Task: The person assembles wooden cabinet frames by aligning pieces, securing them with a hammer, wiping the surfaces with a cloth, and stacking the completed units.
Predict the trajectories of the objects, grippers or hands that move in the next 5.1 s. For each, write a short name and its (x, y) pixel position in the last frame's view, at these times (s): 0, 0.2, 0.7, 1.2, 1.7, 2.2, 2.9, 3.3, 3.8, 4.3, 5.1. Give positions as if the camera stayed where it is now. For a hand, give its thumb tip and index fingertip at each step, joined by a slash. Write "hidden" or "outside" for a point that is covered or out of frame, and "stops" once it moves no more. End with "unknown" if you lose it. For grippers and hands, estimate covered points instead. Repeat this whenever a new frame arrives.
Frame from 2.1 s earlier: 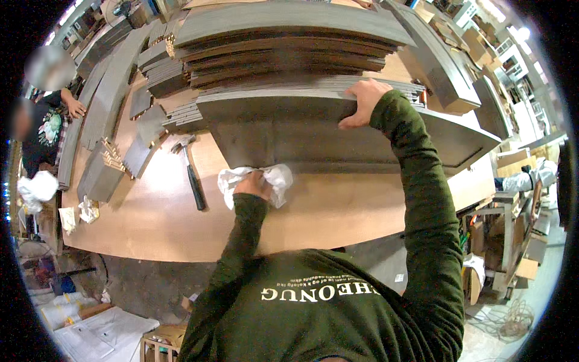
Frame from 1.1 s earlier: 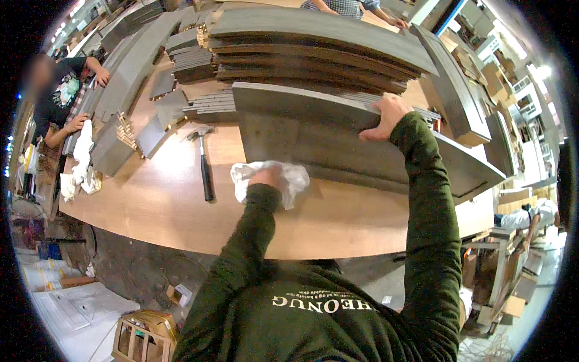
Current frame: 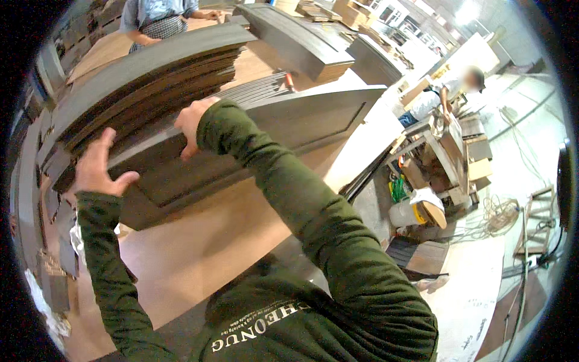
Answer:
gray framed cabinet door: (249, 149) (254, 147) (256, 147) (323, 171) (311, 200) (293, 210) (354, 119) (291, 172) (322, 150) (271, 192) (174, 193)
white wiping cloth: (78, 240) (78, 240) (78, 240) (78, 240) (78, 240) (78, 240) (78, 240) (78, 240) (78, 240) (78, 240) (91, 230)
left hand: (134, 171)/(112, 131) (141, 181)/(114, 164) (128, 189)/(115, 165) (229, 208)/(236, 193) (305, 245)/(290, 227) (296, 177)/(268, 169) (367, 135)/(348, 57) (291, 170)/(259, 154) (292, 183)/(259, 169) (323, 164)/(314, 150) (99, 249)/(89, 247)
right hand: (188, 160)/(192, 132) (200, 154)/(199, 124) (289, 127)/(284, 107) (340, 182)/(350, 181) (344, 208)/(338, 214) (340, 216)/(338, 207) (320, 173)/(301, 172) (364, 166)/(365, 161) (383, 123)/(378, 115) (326, 154)/(327, 127) (172, 187)/(163, 153)

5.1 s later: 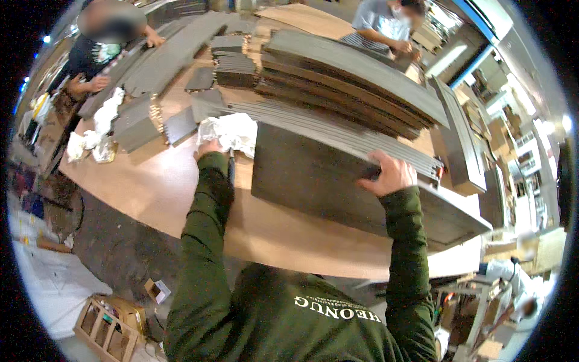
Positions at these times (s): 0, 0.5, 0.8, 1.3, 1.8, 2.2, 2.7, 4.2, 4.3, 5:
gray framed cabinet door: (357, 186) (365, 183) (363, 181) (362, 180) (364, 179) (366, 178) (382, 191) (431, 278) (424, 303) (428, 326)
white wiping cloth: (230, 133) (277, 175) (272, 179) (261, 177) (266, 177) (261, 173) (253, 130) hidden hidden hidden
left hand: (220, 150)/(212, 140) (288, 199)/(282, 187) (286, 196)/(278, 184) (275, 185)/(270, 181) (255, 175)/(267, 174) (276, 170)/(268, 172) (237, 139)/(227, 128) (430, 301)/(443, 293) (434, 315)/(446, 309) (443, 322)/(447, 319)
right hand: (361, 182)/(374, 157) (361, 161)/(375, 136) (359, 161)/(374, 136) (360, 161)/(376, 137) (365, 159)/(379, 138) (366, 160)/(381, 139) (373, 162)/(385, 145) (434, 332)/(447, 333) (427, 338)/(438, 340) (441, 332)/(449, 333)

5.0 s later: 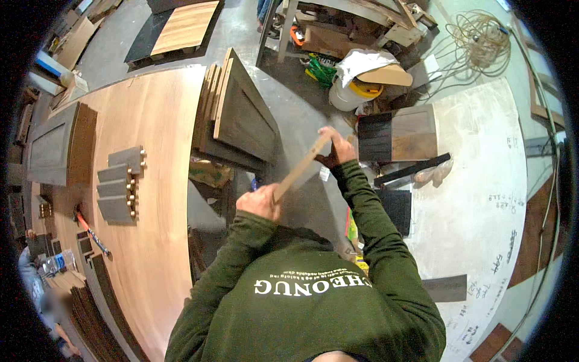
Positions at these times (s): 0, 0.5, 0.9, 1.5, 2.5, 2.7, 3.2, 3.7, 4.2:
gray framed cabinet door: (299, 172) (257, 118) (240, 110) (241, 116) (241, 116) (241, 116) hidden hidden hidden
short gray rail with dowels: (116, 210) (116, 210) (116, 210) (116, 210) (116, 213) (127, 223) (180, 329) (184, 321) (183, 317)
left hand: (279, 200)/(276, 185) (248, 122)/(238, 124) (246, 116)/(236, 106) (263, 226)/(253, 224) (208, 334)/(202, 333) (194, 332)/(188, 329) (159, 352)/(151, 358) outside outside
right hand: (315, 153)/(325, 132) (324, 152)/(327, 141) (311, 137)/(311, 131) (275, 181)/(279, 178) (133, 217)/(121, 190) (138, 223)/(130, 199) (179, 318)/(172, 310) (179, 309)/(176, 305) (180, 307)/(177, 301)

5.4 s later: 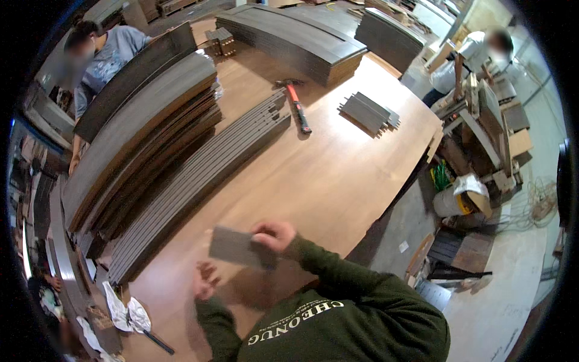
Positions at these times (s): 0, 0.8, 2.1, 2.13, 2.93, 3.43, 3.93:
short gray rail with dowels: (242, 248) (217, 252) (292, 153) (294, 149) (310, 172) (317, 176) (320, 181)
long gray grooved stile: (201, 195) (210, 223) (251, 219) (253, 219) (263, 216) (234, 237) (247, 246)
left hand: (198, 263)/(203, 264) (183, 256)/(195, 236) (283, 136)/(279, 133) (288, 135)/(283, 132) (308, 177)/(296, 161) (313, 181)/(301, 166) (312, 188)/(307, 173)
right hand: (255, 240)/(254, 232) (301, 163)/(298, 151) (314, 197)/(318, 183) (314, 197)/(318, 183) (315, 195)/(321, 182) (314, 197)/(319, 183) (326, 190)/(328, 172)

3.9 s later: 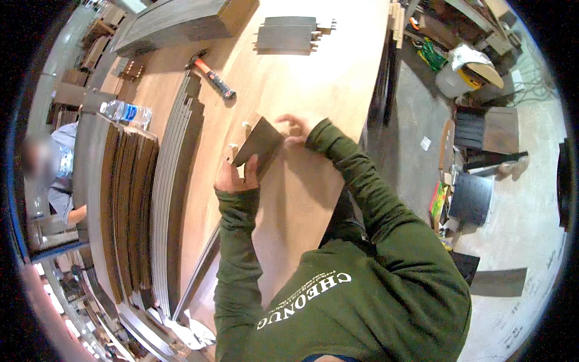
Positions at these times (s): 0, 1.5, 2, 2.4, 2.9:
short gray rail with dowels: (258, 143) (260, 118) (303, 35) (305, 50) (289, 56)
long gray grooved stile: (211, 249) (204, 237) (236, 221) (235, 220) (226, 236)
thin gray flat panel: (95, 204) (95, 204) (95, 204) (102, 214) (113, 207)
left hand: (251, 157)/(236, 146) (246, 188)/(228, 172) (208, 249)/(193, 242) (115, 219)/(106, 220) (117, 270)/(112, 271)
right hand: (285, 140)/(276, 120) (233, 148)/(248, 87) (293, 46)/(302, 21) (290, 70)/(305, 30) (272, 75)/(281, 30)

